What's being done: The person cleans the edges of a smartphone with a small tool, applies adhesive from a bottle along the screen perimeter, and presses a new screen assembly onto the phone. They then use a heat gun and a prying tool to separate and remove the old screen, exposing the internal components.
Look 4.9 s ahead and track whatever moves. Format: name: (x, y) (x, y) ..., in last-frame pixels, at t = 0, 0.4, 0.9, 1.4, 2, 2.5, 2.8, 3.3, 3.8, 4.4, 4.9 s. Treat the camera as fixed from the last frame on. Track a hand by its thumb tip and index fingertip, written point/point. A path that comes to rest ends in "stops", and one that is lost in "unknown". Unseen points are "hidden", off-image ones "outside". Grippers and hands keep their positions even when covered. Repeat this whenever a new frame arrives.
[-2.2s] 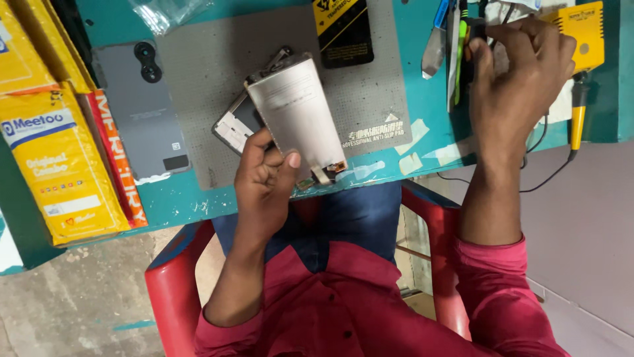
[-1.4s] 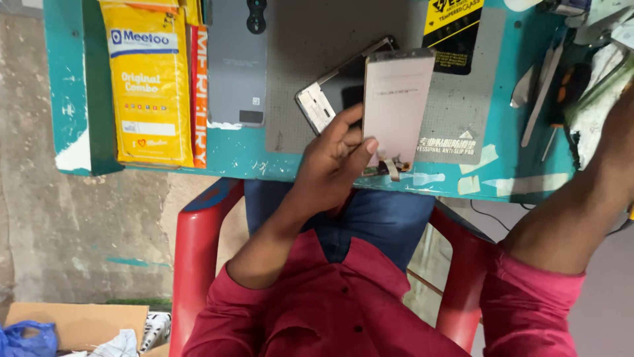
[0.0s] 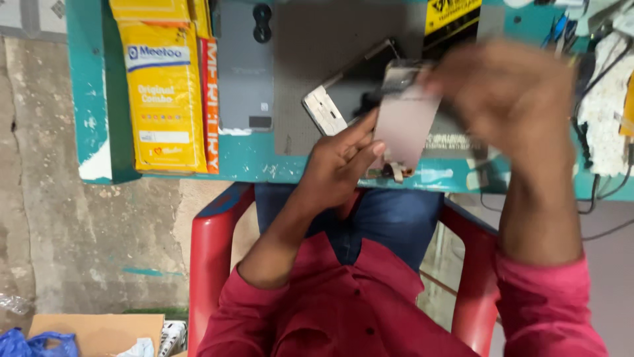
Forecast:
silver-backed phone screen assembly: (406, 119) (403, 121) (384, 109) (369, 95) (355, 76) (352, 79) (356, 80) (363, 90) (367, 89) stops
green and black cleaning brush: (446, 87) (461, 94) (457, 122) (455, 131) (440, 136) (423, 135) (427, 137) (459, 157) (452, 166) (435, 158) (432, 170)
left hand: (379, 148)/(382, 107) (374, 143)/(376, 104) (361, 134)/(359, 94) (354, 125)/(346, 86) (345, 113)/(331, 76) (345, 113)/(331, 77) (347, 113)/(334, 77) (347, 122)/(336, 83) (352, 124)/(341, 85) (354, 125)/(343, 87) (354, 132)/(343, 95)
right hand: (434, 109)/(415, 110) (433, 97)/(419, 105) (438, 130)/(433, 131) (450, 138)/(439, 140) (403, 146)/(396, 140) (407, 140)/(396, 138) (420, 145)/(409, 141) (412, 147)/(426, 117) (405, 145)/(412, 134) (392, 138)/(411, 118) (394, 143)/(410, 135)

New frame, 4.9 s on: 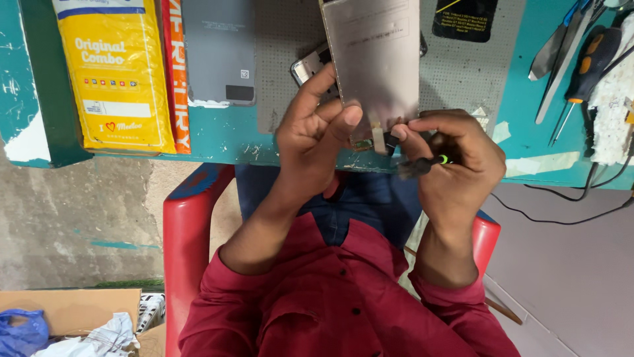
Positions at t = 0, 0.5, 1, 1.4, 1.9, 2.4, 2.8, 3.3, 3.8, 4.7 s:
silver-backed phone screen assembly: (373, 64) (385, 66) (392, 65) (391, 65) (371, 87) (365, 98) (365, 99) (364, 98) (373, 98) (363, 94)
green and black cleaning brush: (439, 160) (442, 140) (446, 126) (443, 133) (427, 153) (421, 160) (420, 156) (420, 152) (418, 147) (461, 168)
left hand: (353, 111)/(341, 64) (356, 115)/(348, 65) (368, 127)/(354, 64) (375, 128)/(353, 59) (358, 100)/(349, 86) (352, 93)/(334, 116) (354, 94)/(332, 113) (346, 94)/(341, 106) (352, 94)/(352, 99) (344, 88)/(351, 88)
right hand: (397, 126)/(418, 119) (408, 121)/(433, 121) (402, 119)/(420, 106) (397, 124)/(415, 107) (384, 144)/(401, 128) (383, 151)/(397, 135) (384, 153)/(395, 138) (385, 150)/(397, 134) (380, 150)/(398, 142) (441, 169)/(449, 126)

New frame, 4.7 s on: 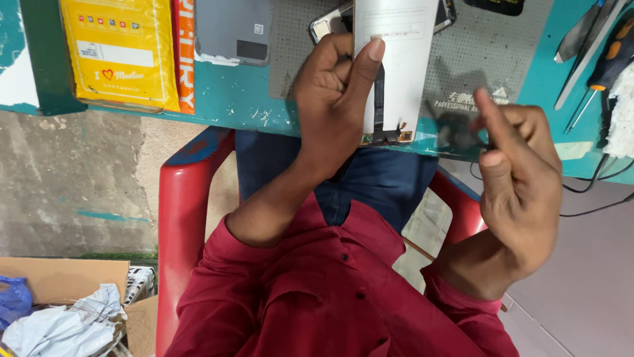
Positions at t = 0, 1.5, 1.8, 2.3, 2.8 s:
silver-backed phone screen assembly: (392, 61) (395, 64) (401, 82) (415, 97) (411, 106)
green and black cleaning brush: (490, 147) (454, 142) (502, 120) (486, 105) (486, 102)
left hand: (374, 52)/(379, 55) (379, 49)/(379, 65) (393, 62)/(372, 84) (407, 80)/(375, 98) (410, 80)/(386, 96)
right hand: (468, 148)/(481, 101) (388, 166)/(401, 145) (410, 157)/(417, 135) (400, 130)/(412, 117) (404, 127)/(422, 109)

